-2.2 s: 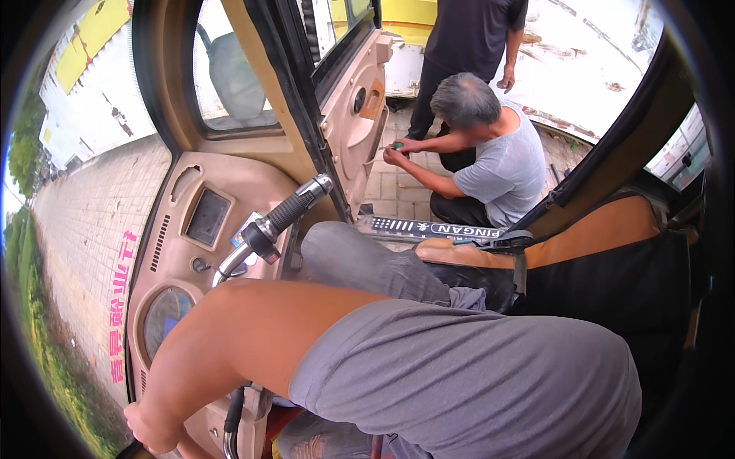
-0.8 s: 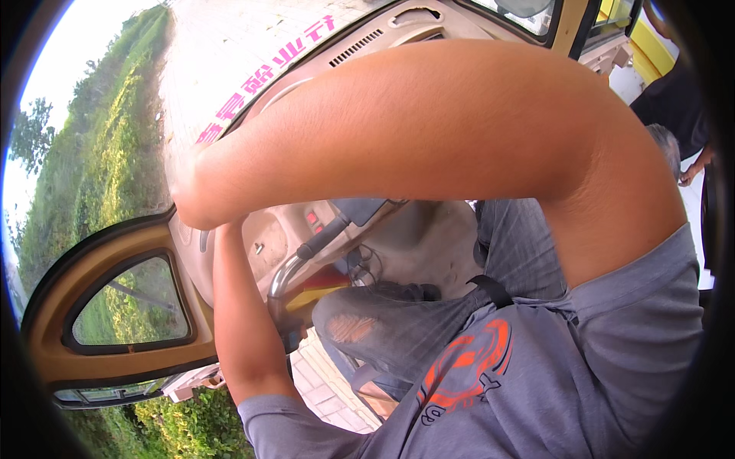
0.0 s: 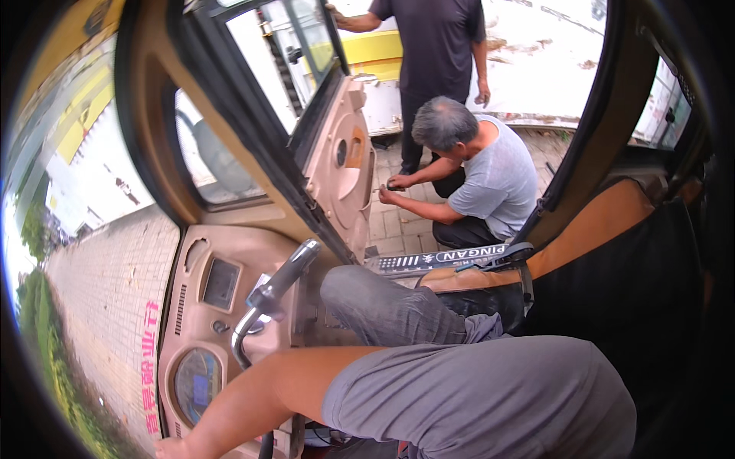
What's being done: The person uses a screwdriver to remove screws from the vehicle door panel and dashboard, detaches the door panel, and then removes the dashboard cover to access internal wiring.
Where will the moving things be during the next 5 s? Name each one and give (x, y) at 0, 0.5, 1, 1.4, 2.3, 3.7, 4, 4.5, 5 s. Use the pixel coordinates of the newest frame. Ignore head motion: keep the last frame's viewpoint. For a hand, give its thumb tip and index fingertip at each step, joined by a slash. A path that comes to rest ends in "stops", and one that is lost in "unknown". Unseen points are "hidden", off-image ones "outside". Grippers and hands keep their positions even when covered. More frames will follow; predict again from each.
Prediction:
left hand: outside/(156, 444) outside/(155, 455) (175, 458)/outside (195, 409)/(182, 406) (282, 296)/(271, 285) (184, 451)/(175, 451) (224, 436)/(197, 426) (230, 396)/(181, 378) (221, 390)/(183, 375)
right hand: outside outside (365, 246)/(358, 237) (386, 271)/(382, 256) (443, 288)/(453, 286) outside outside outside outside

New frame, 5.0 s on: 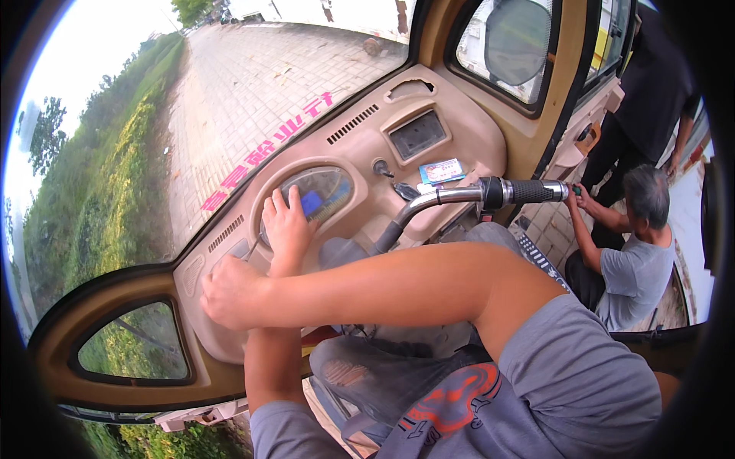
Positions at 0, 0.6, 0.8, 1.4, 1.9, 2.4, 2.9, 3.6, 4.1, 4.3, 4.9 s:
teal-handled screwdriver: (248, 255) (258, 265) (303, 237) (501, 125) (490, 139) (490, 152) (461, 154) (431, 128) (405, 169) (402, 170) (395, 168)
oval instrument display panel: (307, 202) (308, 202) (308, 205) (311, 227) (279, 284) (253, 332) (276, 337) (283, 316) stops
wire bundle with white connectors: hidden hidden hidden (314, 203) (314, 203) (314, 203) (314, 203) (314, 203) (317, 202) (326, 208) (345, 213)
left hand: (315, 224)/(292, 186) (303, 210)/(286, 189) (298, 207)/(283, 188) (291, 243)/(284, 226) (253, 305)/(249, 290) (222, 345)/(223, 336) (248, 361)/(244, 350) (242, 282)/(237, 281) (328, 221)/(329, 207) (317, 218)/(317, 206) (332, 219)/(330, 207)
right hand: (217, 308)/(218, 298) (241, 326)/(242, 315) (236, 339)/(232, 323) (537, 119)/(534, 118) (546, 129)/(539, 125) (554, 122)/(544, 120) (489, 119)/(489, 123) (452, 170)/(447, 159) (436, 198)/(442, 181) (436, 197)/(439, 182) (438, 191)/(433, 170)

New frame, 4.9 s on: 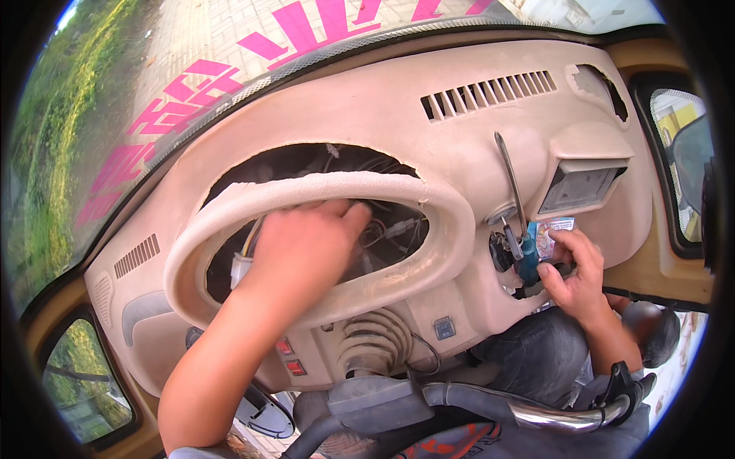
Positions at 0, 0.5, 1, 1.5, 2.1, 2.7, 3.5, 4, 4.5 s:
wire bundle with white connectors: (373, 229) (362, 261) (326, 205) (385, 230) (369, 224) (363, 221) (327, 220) (306, 214) (317, 217)
left hand: (350, 251)/(352, 223) (325, 264)/(324, 242) (357, 268)/(355, 246) (355, 264)/(362, 260) (351, 259)/(361, 257) (352, 252)/(350, 236) (324, 211)/(317, 199) (283, 177)/(271, 172) (323, 219)/(309, 213)
right hand: (540, 268)/(552, 234) (579, 289)/(587, 259) (570, 294)/(576, 269) (560, 297)/(566, 273) (416, 369)/(427, 365) (415, 365)/(404, 350) (414, 364)/(403, 344) (420, 377)/(402, 343) (407, 373)/(390, 335)

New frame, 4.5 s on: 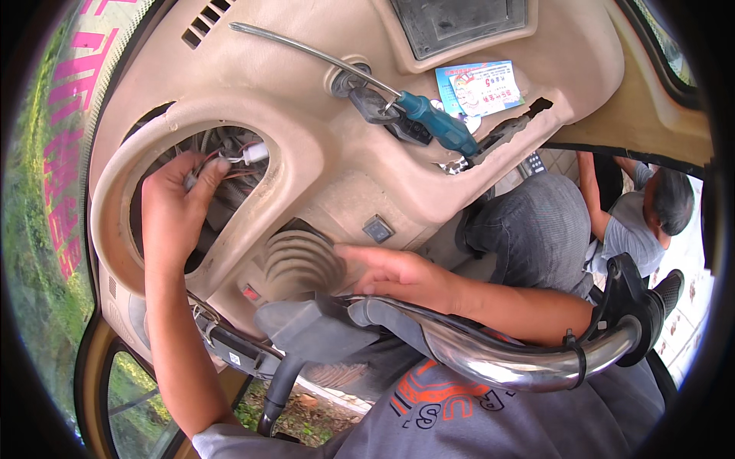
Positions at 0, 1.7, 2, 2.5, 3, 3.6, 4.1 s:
wire bundle with white connectors: (232, 163) (186, 188) (199, 201) (210, 208) (198, 198) (191, 198) (191, 194)
left hand: (218, 165)/(211, 165) (208, 202)/(206, 194) (212, 211)/(209, 200) (215, 221)/(215, 206) (216, 222)/(210, 196) (201, 214)/(182, 186) (196, 213)/(188, 195)
right hand: (362, 288)/(338, 250) (240, 251)/(194, 208) (230, 209)/(215, 187) (221, 220)/(226, 188) (196, 185)/(196, 159) (199, 196)/(195, 179) (201, 172)/(189, 161)

